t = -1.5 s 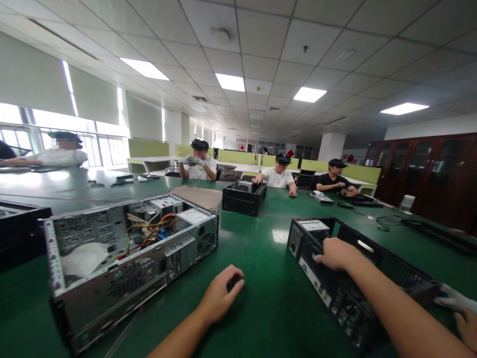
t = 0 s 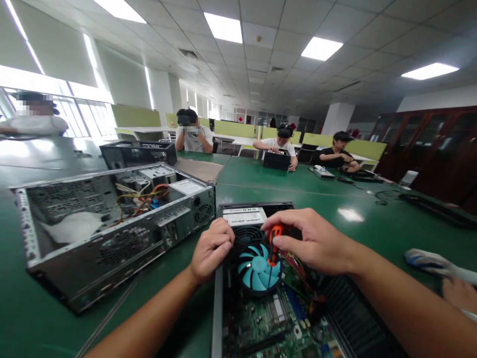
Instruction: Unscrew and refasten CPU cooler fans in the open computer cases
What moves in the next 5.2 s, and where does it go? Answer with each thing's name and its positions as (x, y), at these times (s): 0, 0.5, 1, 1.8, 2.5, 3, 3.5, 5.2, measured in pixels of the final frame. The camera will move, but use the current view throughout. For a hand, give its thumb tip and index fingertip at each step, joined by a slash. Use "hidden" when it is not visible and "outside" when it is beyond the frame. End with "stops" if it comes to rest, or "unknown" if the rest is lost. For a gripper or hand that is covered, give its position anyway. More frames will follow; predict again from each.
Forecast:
orange-handled screwdriver: (274, 247) (290, 257) (291, 269) (247, 286) hidden hidden hidden hidden
black computer case with turquoise fan: (279, 293) (280, 294) (283, 293) (283, 274) (319, 287) (181, 250) (112, 224) (112, 224)
left hand: (232, 245)/(223, 259) (232, 244)/(223, 258) (234, 244)/(228, 258) (233, 243)/(229, 259) (310, 346)/(312, 355) unknown
right hand: (278, 239)/(264, 233) (298, 260)/(284, 259) (292, 275)/(291, 274) (340, 265)/(331, 268) unknown

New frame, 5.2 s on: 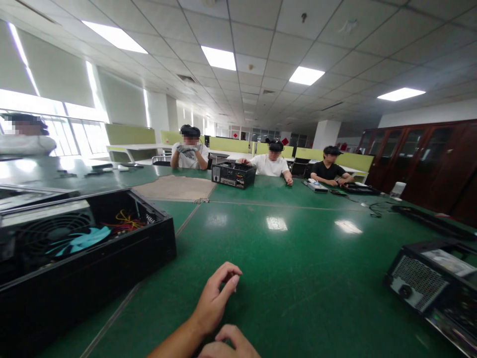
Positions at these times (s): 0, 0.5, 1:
left hand: (238, 276)/(241, 279) (235, 275)/(240, 279) (264, 254)/(272, 244)

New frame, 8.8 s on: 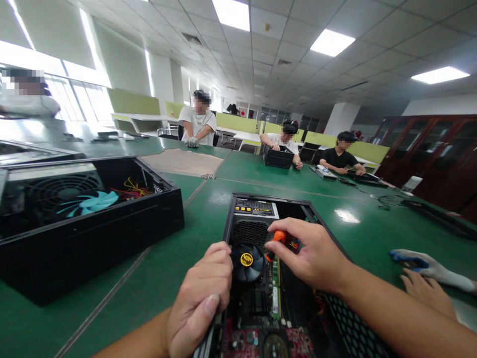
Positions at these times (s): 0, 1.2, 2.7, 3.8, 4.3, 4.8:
orange-handled screwdriver: (274, 245) (243, 242) (267, 248) hidden hidden hidden
black computer case with blue-logo fan: (277, 156) (277, 156) (277, 156) (277, 156) (277, 156) (346, 252)
black computer case with yellow-logo fan: (279, 283) (285, 291) (297, 154) stops
left hand: (224, 302)/(217, 320) (222, 297)/(217, 320) (206, 220)/(211, 221) (226, 230)/(225, 235) (218, 228)/(222, 230) (297, 224)/(293, 236)
right hand: (270, 248)/(269, 236) (248, 243)/(235, 232) (232, 227)/(235, 221) unknown

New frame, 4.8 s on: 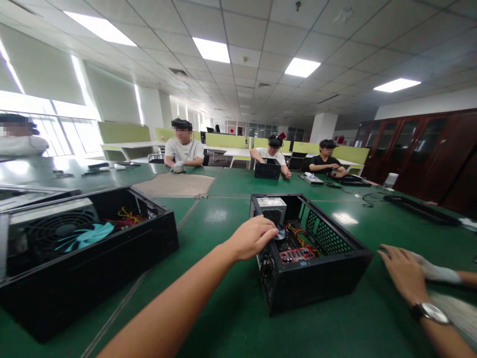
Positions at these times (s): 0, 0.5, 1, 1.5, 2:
orange-handled screwdriver: hidden (289, 259) (266, 250) (269, 247) (265, 251)
black computer case with blue-logo fan: (309, 249) (297, 283) (262, 293) (259, 289) (259, 290)
left hand: (276, 232)/(277, 243) (255, 242)/(245, 266) (216, 288)/(204, 321) stops
right hand: (389, 258)/(375, 258) (319, 261)/(314, 249) (269, 249)/(258, 243) (271, 248)/(260, 241) (263, 254)/(258, 246)

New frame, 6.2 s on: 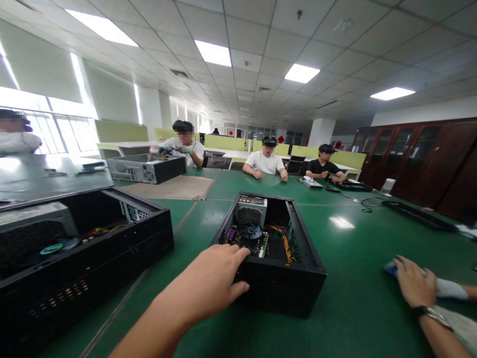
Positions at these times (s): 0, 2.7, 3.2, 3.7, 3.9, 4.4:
orange-handled screwdriver: hidden (238, 249) (408, 263) (294, 255) (276, 254) (251, 252)
black computer case with yellow-logo fan: (270, 249) hidden hidden (270, 276) (249, 202) (249, 202)
right hand: (391, 283)/(368, 282) (237, 250)/(231, 241) (354, 270)/(355, 227) (289, 269)/(278, 261) (242, 254)/(245, 244) (249, 255)/(252, 254)

